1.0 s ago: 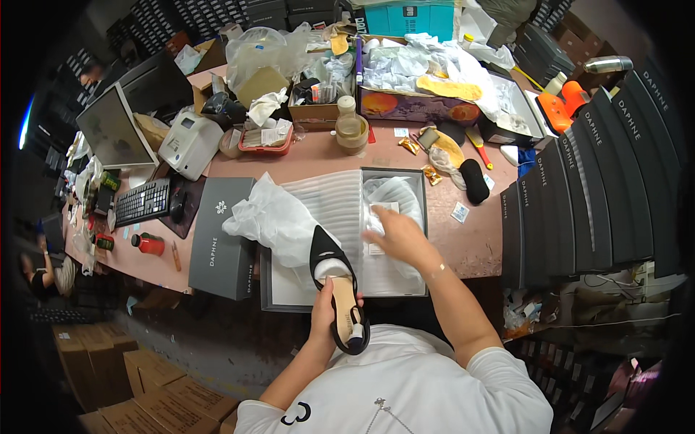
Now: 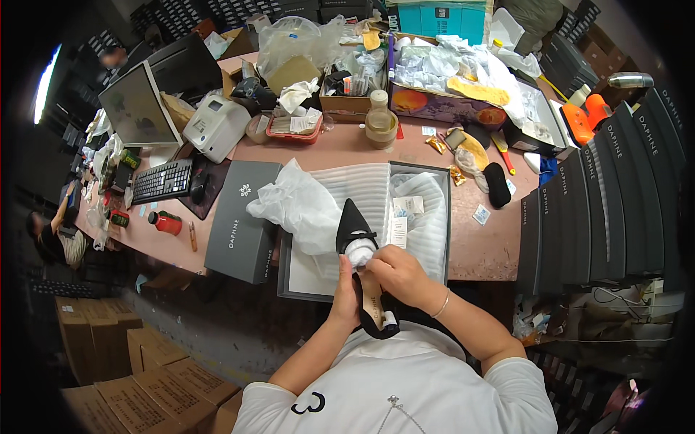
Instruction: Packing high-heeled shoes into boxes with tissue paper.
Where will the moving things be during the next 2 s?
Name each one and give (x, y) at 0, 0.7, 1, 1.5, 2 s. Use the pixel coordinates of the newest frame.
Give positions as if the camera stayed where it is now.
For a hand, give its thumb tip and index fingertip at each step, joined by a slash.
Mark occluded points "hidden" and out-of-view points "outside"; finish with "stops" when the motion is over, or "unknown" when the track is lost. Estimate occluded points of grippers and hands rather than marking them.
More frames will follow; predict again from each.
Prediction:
black high-heeled shoe: (365, 271) (332, 251) (335, 258) (342, 255) (448, 226)
left hand: (339, 256)/(376, 256) (330, 233)/(356, 231) (344, 238)/(371, 229) (342, 226)/(363, 226) (413, 260)/(417, 252)
right hand: (372, 276)/(373, 267) (384, 290)/(377, 256) (372, 316)/(372, 298) (360, 325)/(363, 281) (502, 244)/(467, 237)

